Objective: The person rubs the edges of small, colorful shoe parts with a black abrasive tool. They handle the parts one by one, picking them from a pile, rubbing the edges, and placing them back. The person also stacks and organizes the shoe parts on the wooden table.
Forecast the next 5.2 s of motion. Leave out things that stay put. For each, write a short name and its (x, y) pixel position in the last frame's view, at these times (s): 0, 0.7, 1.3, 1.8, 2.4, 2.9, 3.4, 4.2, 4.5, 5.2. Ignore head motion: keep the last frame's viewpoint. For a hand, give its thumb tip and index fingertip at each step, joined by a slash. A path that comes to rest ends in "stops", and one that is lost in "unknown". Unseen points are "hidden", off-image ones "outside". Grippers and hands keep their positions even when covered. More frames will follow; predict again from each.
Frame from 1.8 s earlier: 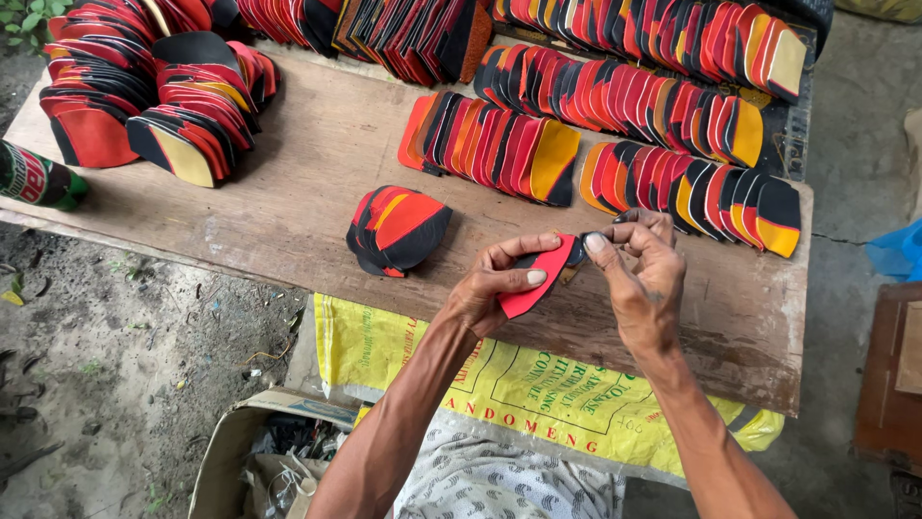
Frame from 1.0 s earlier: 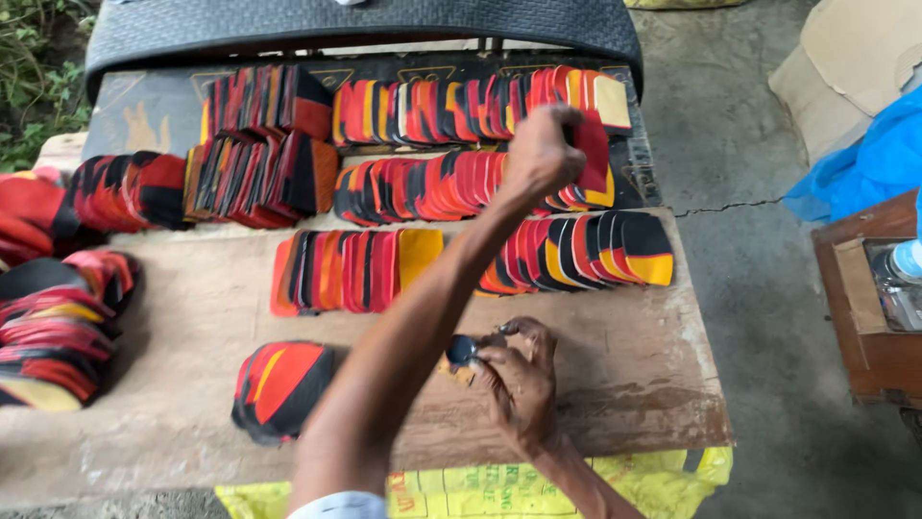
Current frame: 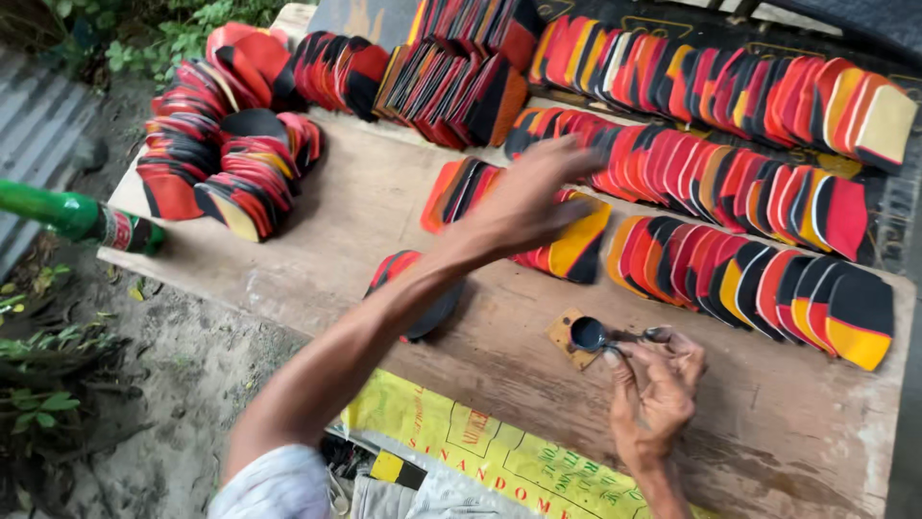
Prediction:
orange-red and black shoe part: (432, 300) (404, 343) (497, 369) (523, 366) (522, 377) (520, 363) (512, 359) (515, 351) stops
small black abrasive tool: (611, 350) (570, 349) (571, 352) (552, 359) (565, 354) (545, 356) (541, 365) (540, 355) (542, 355) (538, 362)
left hand: (589, 210)/(600, 162) (387, 339)/(382, 316) (493, 386)/(496, 336) (510, 381)/(533, 334) (507, 397)/(535, 350) (503, 390)/(526, 324) (497, 386)/(518, 323) (500, 376)/(519, 316) (501, 381)/(522, 318) (497, 388)/(518, 312)
right hand: (610, 352)/(624, 342) (578, 345)/(588, 321) (576, 350)/(581, 330) (559, 366)/(563, 353) (568, 351)/(571, 347) (557, 358)/(559, 346) (558, 370)/(556, 359) (551, 363)/(556, 343) (554, 358)/(552, 345) (548, 366)/(546, 352)

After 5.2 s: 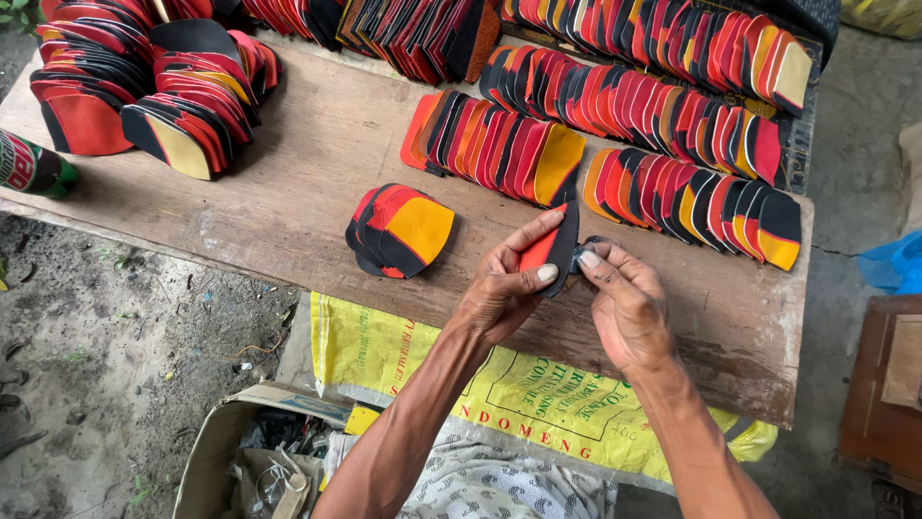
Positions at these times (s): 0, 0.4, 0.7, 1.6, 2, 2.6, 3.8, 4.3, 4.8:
orange-red and black shoe part: (552, 249) (552, 242) (545, 239) (546, 235) (546, 234) (551, 237) (549, 237) (551, 262) (518, 192)
small black abrasive tool: (579, 259) (579, 262) (582, 259) (584, 257) (584, 259) (584, 258) (579, 263) (586, 254) (600, 253)
left hand: (552, 276)/(558, 215) (554, 286)/(557, 209) (559, 283)/(545, 198) (564, 273)/(542, 195) (564, 270)/(542, 194) (555, 277)/(555, 205) (561, 277)/(549, 201) (530, 296)/(560, 231) (506, 218)/(554, 181)
right hand: (591, 261)/(586, 251) (593, 266)/(587, 256) (601, 264)/(597, 255) (597, 258)/(594, 259) (592, 261)/(592, 264) (599, 261)/(598, 260) (587, 267)/(585, 270) (599, 255)/(601, 250) (597, 256)/(611, 255)

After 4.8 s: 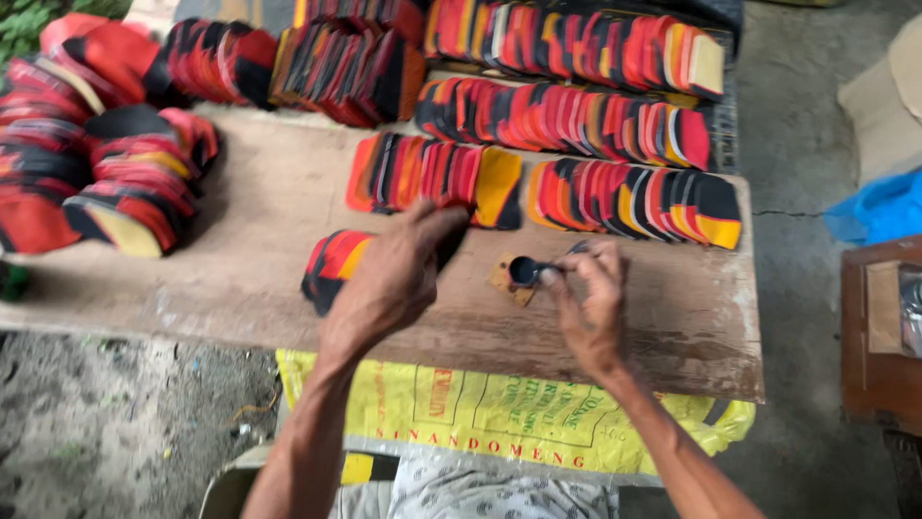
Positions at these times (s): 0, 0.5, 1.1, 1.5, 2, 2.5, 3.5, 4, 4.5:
orange-red and black shoe part: (451, 231) (700, 115) (711, 139) (703, 151) stops
yellow and black shoe part: (346, 268) (346, 268) (346, 268) (346, 268) (358, 289) (351, 301) (497, 308) (505, 317) (505, 298)
small black abrasive tool: (547, 272) (561, 270) (564, 276) (566, 280) (507, 284) (497, 296) (534, 282) stops
left hand: (443, 258)/(480, 216) (690, 109)/(697, 88) (699, 147)/(704, 132) (629, 122)/(637, 87) (349, 312)/(355, 253) (346, 302)/(349, 277) (499, 319)/(505, 271) (503, 335)/(516, 286) (508, 315)/(511, 259)
right hand: (544, 276)/(559, 273) (558, 276)/(566, 267) (556, 281)/(572, 263) (571, 285)/(580, 276) (515, 288)/(514, 276) (502, 300)/(496, 293) (548, 284)/(545, 271) (559, 272)/(558, 264) (548, 279)/(545, 270)

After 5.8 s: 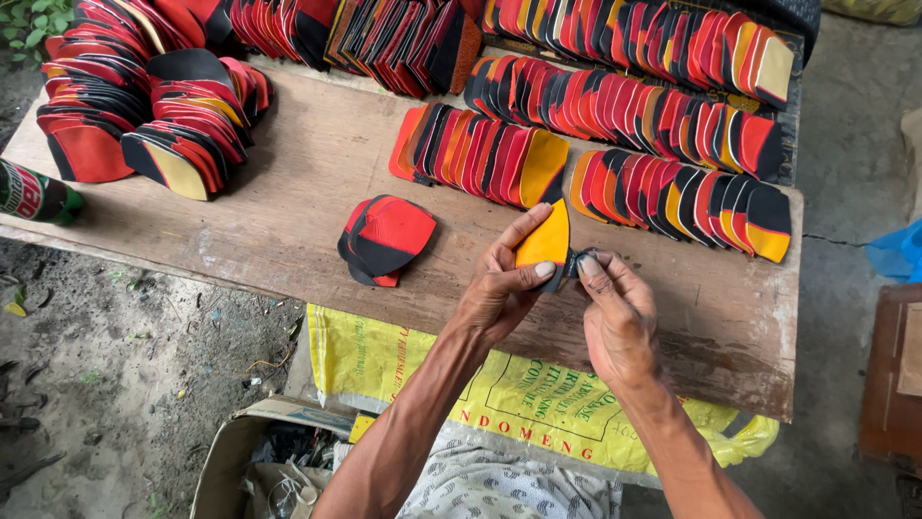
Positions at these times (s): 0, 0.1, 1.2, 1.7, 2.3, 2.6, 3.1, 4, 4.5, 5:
yellow and black shoe part: (545, 247) (547, 247) (543, 241) (552, 248) (556, 285) (549, 260) (544, 242) (599, 106) (762, 150) (755, 165)
small black abrasive tool: (575, 262) (576, 261) (575, 260) (585, 253) (600, 246) (591, 259) (574, 267) (599, 260) (596, 257) (593, 254)
left hand: (549, 269)/(547, 208) (552, 272)/(548, 207) (542, 271)/(542, 204) (551, 286)/(557, 214) (530, 315)/(570, 250) (534, 295)/(556, 226) (552, 276)/(541, 207) (574, 112)/(605, 74) (758, 148)/(765, 126) (750, 121)/(771, 100)
right hand: (589, 268)/(586, 260) (586, 265)/(583, 257) (593, 266)/(594, 260) (594, 258)/(589, 251) (614, 248)/(610, 241) (606, 260)/(603, 255) (582, 273)/(582, 269) (576, 272)/(587, 265) (589, 274)/(603, 255) (570, 282)/(580, 262)

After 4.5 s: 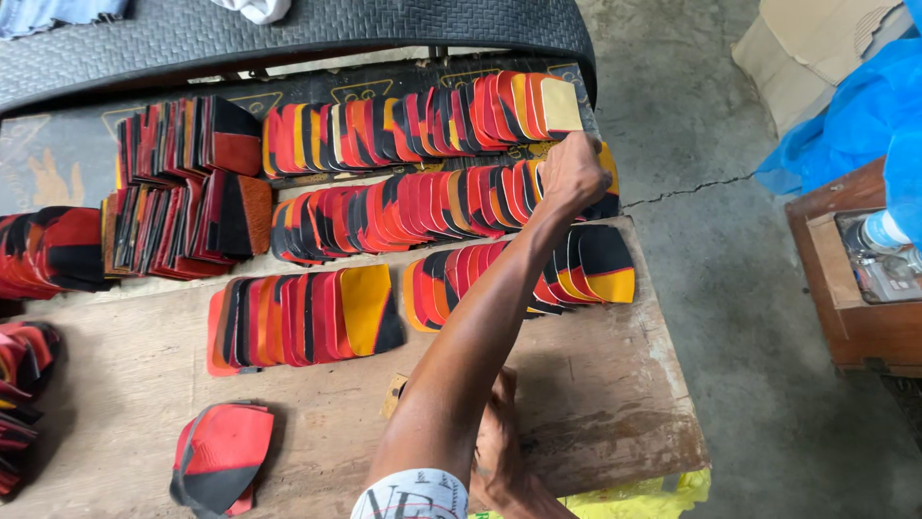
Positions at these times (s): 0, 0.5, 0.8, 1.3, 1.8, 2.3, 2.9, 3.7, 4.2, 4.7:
yellow and black shoe part: (604, 176) (604, 202) stops
small black abrasive tool: (419, 428) (413, 427) (421, 420) (427, 415) (453, 394) (449, 405) hidden hidden hidden hidden
bunch of shoe parts with cream end piece: (422, 124) (422, 124) (422, 124) (422, 124) (444, 125) (436, 123) (470, 103) (551, 112) (570, 98) (549, 83)
left hand: (599, 177)/(597, 151) (563, 173)/(573, 149) (330, 139)/(305, 120) (330, 119)/(288, 108) (348, 132)/(294, 122) (325, 107)/(270, 102) (348, 102)/(320, 119) (548, 76)/(486, 68) (600, 100)/(520, 41) (570, 105)/(498, 34)
right hand: (445, 414)/(449, 391) (428, 430)/(425, 412) (446, 418)/(450, 403) (452, 408)/(451, 394) (475, 397)/(474, 383) (657, 304)/(649, 243) (683, 57)/(654, 48) (647, 67)/(638, 59) (651, 66)/(643, 68) (647, 68)/(643, 66)

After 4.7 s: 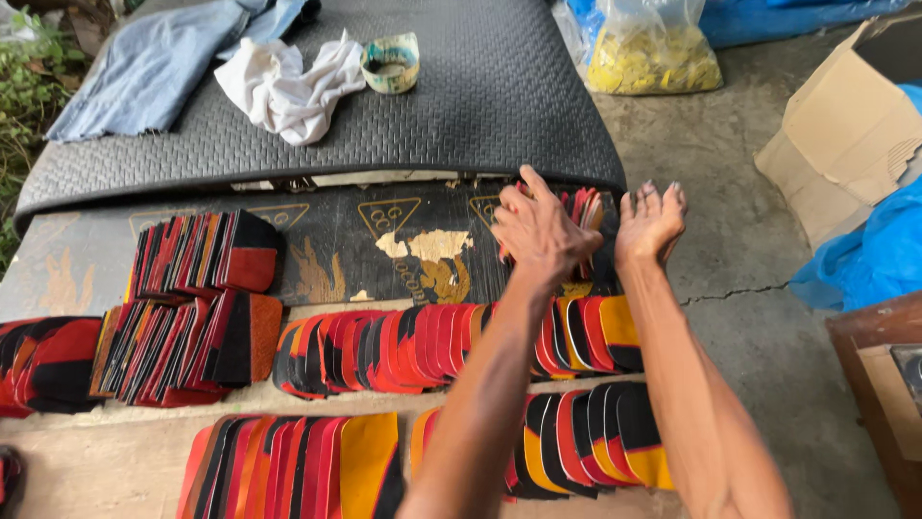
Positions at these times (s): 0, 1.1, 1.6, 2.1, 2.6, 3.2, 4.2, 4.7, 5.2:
bunch of shoe parts with cream end piece: (569, 223) (453, 215) (341, 239) (290, 257) (149, 312) outside outside outside outside
left hand: (593, 239)/(518, 166) (482, 210)/(410, 175) (323, 240)/(356, 213) (267, 270)/(298, 234) (150, 322)/(201, 278) (63, 326)/(102, 303) outside (23, 233)/(58, 241) (82, 243)/(85, 248)
right hand: (677, 188)/(673, 180) (660, 171)/(661, 142) (480, 200)/(461, 184) (418, 201)/(400, 192) (292, 230)/(334, 180) (117, 263)/(175, 190) (41, 233)/(83, 174) (114, 227)/(131, 173) (120, 247)/(124, 184)

